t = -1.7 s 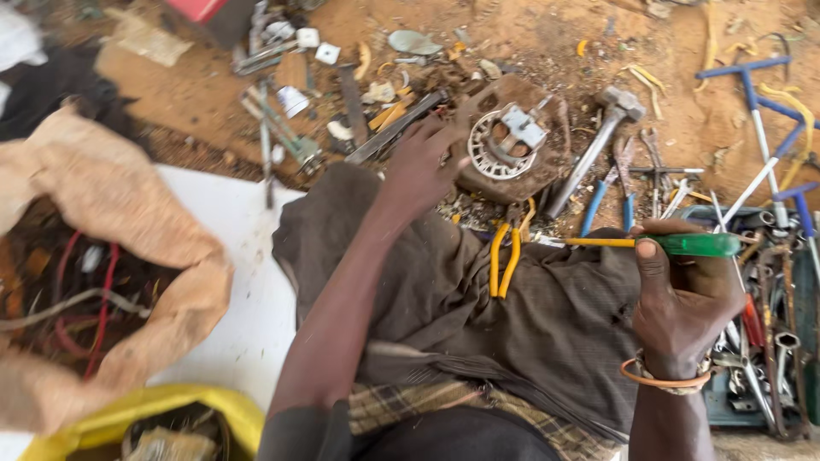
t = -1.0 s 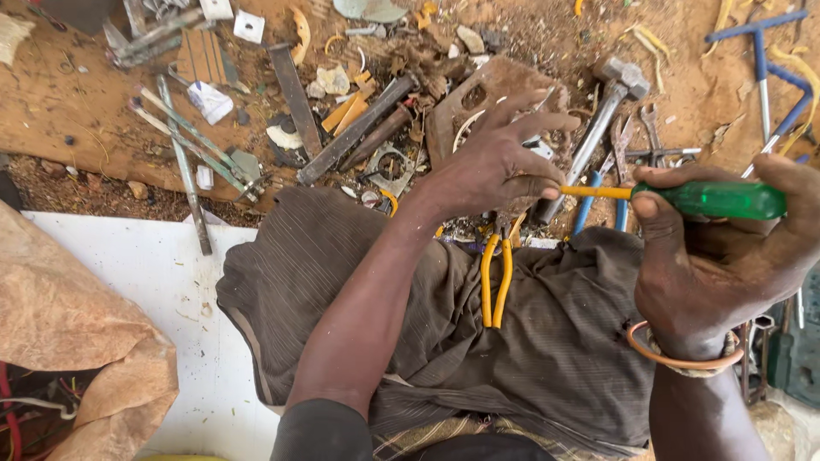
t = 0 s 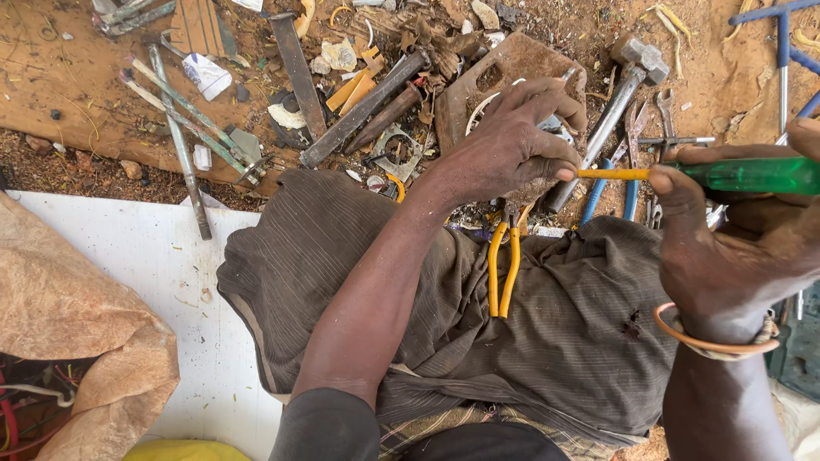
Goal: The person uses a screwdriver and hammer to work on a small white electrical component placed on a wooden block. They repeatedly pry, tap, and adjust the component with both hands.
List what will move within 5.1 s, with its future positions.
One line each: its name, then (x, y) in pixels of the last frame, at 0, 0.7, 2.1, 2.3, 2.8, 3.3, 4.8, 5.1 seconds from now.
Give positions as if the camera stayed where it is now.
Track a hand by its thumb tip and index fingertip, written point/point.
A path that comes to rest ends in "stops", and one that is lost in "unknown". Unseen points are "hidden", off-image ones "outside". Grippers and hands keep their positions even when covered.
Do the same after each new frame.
green-handled screwdriver with yellow shaft: (676, 175) (648, 184) (637, 182) (643, 210) (642, 210) (656, 98) (659, 105) (652, 84)
small motor with round white housing: (525, 128) (519, 124) (527, 124) (533, 136) (533, 138) (523, 143) (532, 159) (531, 147)
left hand: (571, 189)/(575, 174) (574, 153)/(572, 146) (595, 142)/(589, 112) (593, 159)/(585, 138) (592, 157)/(583, 141) (557, 96)/(576, 113) (541, 132)/(574, 114) (550, 182)/(577, 85)
right hand: (667, 181)/(769, 145) (802, 241)/(727, 243) (654, 185)/(667, 172) (673, 214)/(682, 199) (703, 258)/(669, 235) (717, 136)/(686, 103) (696, 138)/(704, 147) (678, 129)/(683, 125)

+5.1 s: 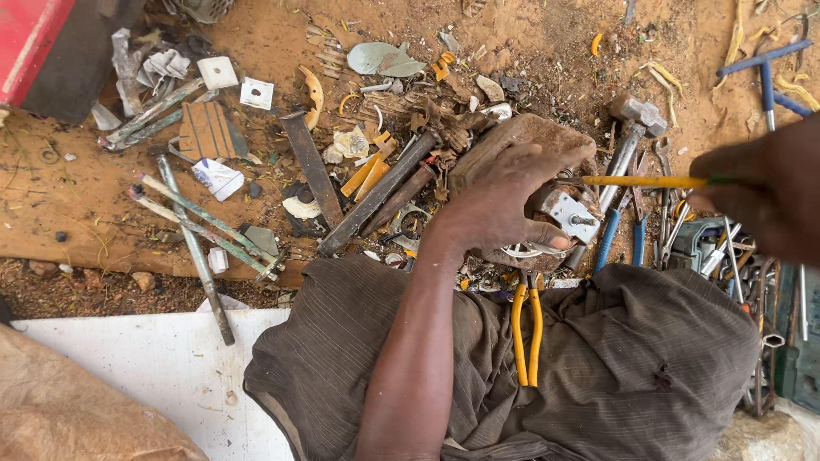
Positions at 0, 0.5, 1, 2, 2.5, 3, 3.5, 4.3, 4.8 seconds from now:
green-handled screwdriver with yellow shaft: (679, 182) (687, 200) (658, 184) (647, 182) stops
small motor with round white housing: (548, 218) (557, 212) (550, 215) (566, 214) stops
steel hammer: (615, 169) (615, 169) (615, 169) (615, 169) (615, 169) (600, 170) (743, 232) (793, 311) outside
flat rusty chisel: (311, 170) (311, 170) (311, 170) (296, 148) (316, 146) (463, 258) (573, 262) (592, 251) (589, 247)
left hand: (569, 248)/(587, 154) (579, 268)/(598, 188) (565, 259)/(588, 178) (321, 129)/(272, 102) (307, 130)/(239, 97) (398, 263)/(401, 251) (565, 290)/(536, 269) (580, 267)/(559, 269) (579, 262)/(560, 271)
right hand: (692, 197)/(693, 188) (722, 210)/(709, 191) (718, 220)/(667, 169) (626, 191)/(640, 182) (578, 201)/(587, 192) (551, 181)/(569, 169) (651, 235)/(647, 219) (688, 316)/(678, 287) (786, 362)/(772, 335)

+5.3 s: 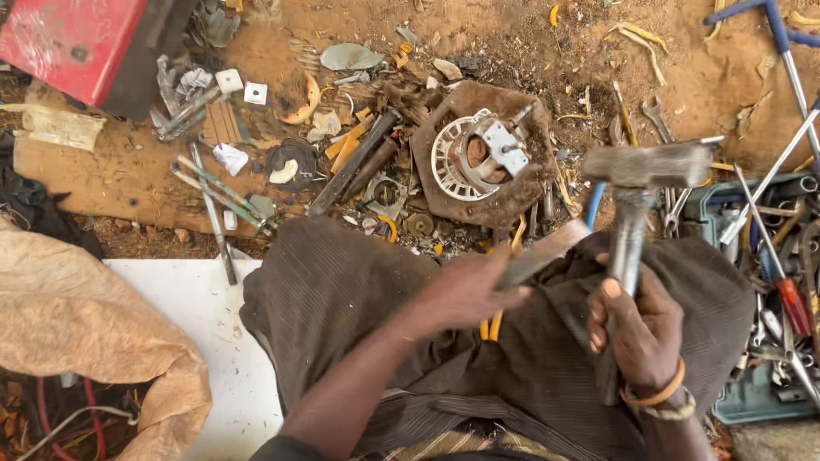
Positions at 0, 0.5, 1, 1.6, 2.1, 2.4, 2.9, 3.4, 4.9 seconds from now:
small motor with round white housing: (479, 155) (479, 155) (479, 155) (479, 155) (479, 155) (479, 155) (479, 155) (510, 102) (486, 165)
steel hammer: (625, 262) (588, 264) (583, 264) (586, 260) (720, 344) (553, 274) (587, 301) (563, 300) (561, 297)
flat rusty chisel: (538, 256) (398, 138) (466, 186) (484, 190) (491, 185) (479, 198) (431, 119) (479, 70) (458, 123)
left hand: (526, 293)/(503, 264) (430, 163)/(420, 152) (453, 193)/(443, 186) (466, 206)/(454, 189) (473, 201)/(460, 186) (459, 205)/(460, 194) (433, 153)/(407, 143) (522, 130)/(461, 86) (462, 161)/(444, 123)
right hand: (611, 287)/(600, 264) (585, 262)/(568, 252) (578, 266)/(562, 253) (588, 260)/(570, 251) (696, 342)/(691, 312) (552, 306)/(564, 300) (585, 315)/(575, 298) (571, 299)/(547, 294) (569, 294)/(548, 292)

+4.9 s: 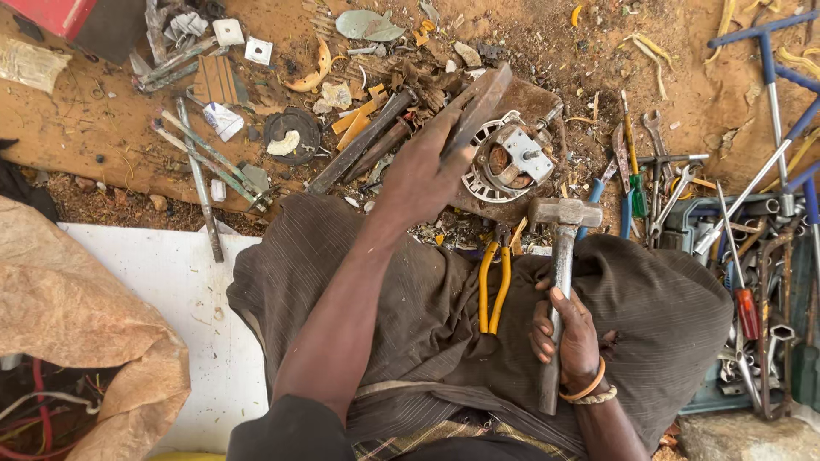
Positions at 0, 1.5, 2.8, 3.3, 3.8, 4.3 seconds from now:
small motor with round white housing: (506, 159) (515, 149) (515, 149) (515, 149) (530, 142) (510, 165)
steel hammer: (560, 295) (561, 291) (662, 253) (624, 245) (582, 223) (567, 240)
flat rusty chisel: (475, 113) (508, 183) (520, 176) (465, 97) (498, 105) (476, 102)
left hand: (478, 152)/(459, 111) (526, 214)/(515, 208) (524, 205)/(526, 218) (459, 156)/(462, 116) (515, 157)/(487, 124) (475, 127)/(463, 111)
right hand: (560, 291)/(539, 288) (572, 287)/(552, 286) (643, 283)/(630, 266) (629, 265)/(614, 255) (582, 237)/(564, 225) (566, 250)/(550, 254)

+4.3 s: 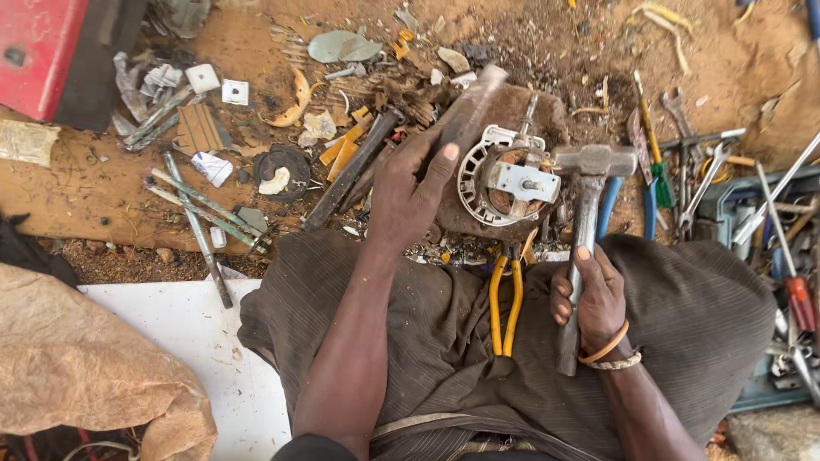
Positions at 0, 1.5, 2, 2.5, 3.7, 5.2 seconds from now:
green-handled screwdriver with yellow shaft: (653, 141) (653, 141) (653, 141) (659, 153) (648, 129) (693, 248)
small motor with round white housing: (507, 178) (507, 178) (511, 186) (524, 177) (524, 157) (510, 156)
steel hammer: (582, 250) (659, 142) (584, 147) stops
flat rusty chisel: (464, 118) (366, 102) (336, 114) stops
left hand: (466, 147)/(453, 126) (373, 115)/(356, 110) (549, 242)/(504, 147) (540, 224)/(517, 150) (546, 198)/(520, 115) outside
right hand: (584, 254)/(568, 257) (653, 143)/(650, 125) (667, 155)/(667, 148) (649, 178)/(674, 166) (650, 112)/(656, 122) (654, 168)/(664, 187)

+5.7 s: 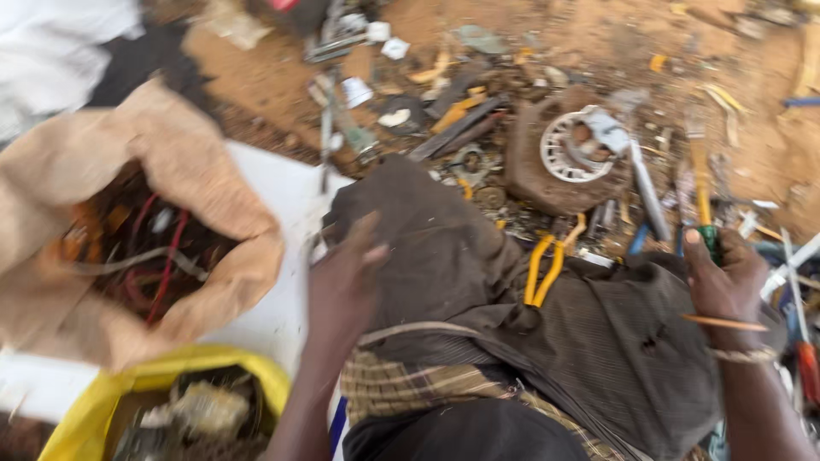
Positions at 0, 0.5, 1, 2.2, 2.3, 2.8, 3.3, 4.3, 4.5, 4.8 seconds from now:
green-handled screwdriver with yellow shaft: (703, 211) (709, 239) (705, 233) (715, 198) (712, 201) (728, 234) (731, 284) (726, 265) (726, 278) (703, 225)
small motor with round white housing: (582, 143) (582, 143) (582, 143) (604, 154) (606, 154) (602, 161) (596, 161) (597, 162) (596, 163) (600, 153)
left hand: (368, 261)/(370, 225) (582, 182)/(589, 186) (437, 430)/(433, 429) (618, 194)/(619, 191) (615, 195)/(615, 193) (624, 143)/(640, 157) (620, 146)/(635, 154) (619, 145)/(635, 156) (620, 146)/(634, 165) (612, 133)/(625, 127)
right hand: (691, 235)/(698, 242) (721, 259)/(728, 242) (718, 257)/(729, 232) (772, 232)/(716, 199) (770, 241)/(709, 206) (746, 257)/(746, 243) (792, 322)/(752, 290) (731, 286)/(725, 265) (739, 325)/(701, 282) (753, 270)/(732, 231)

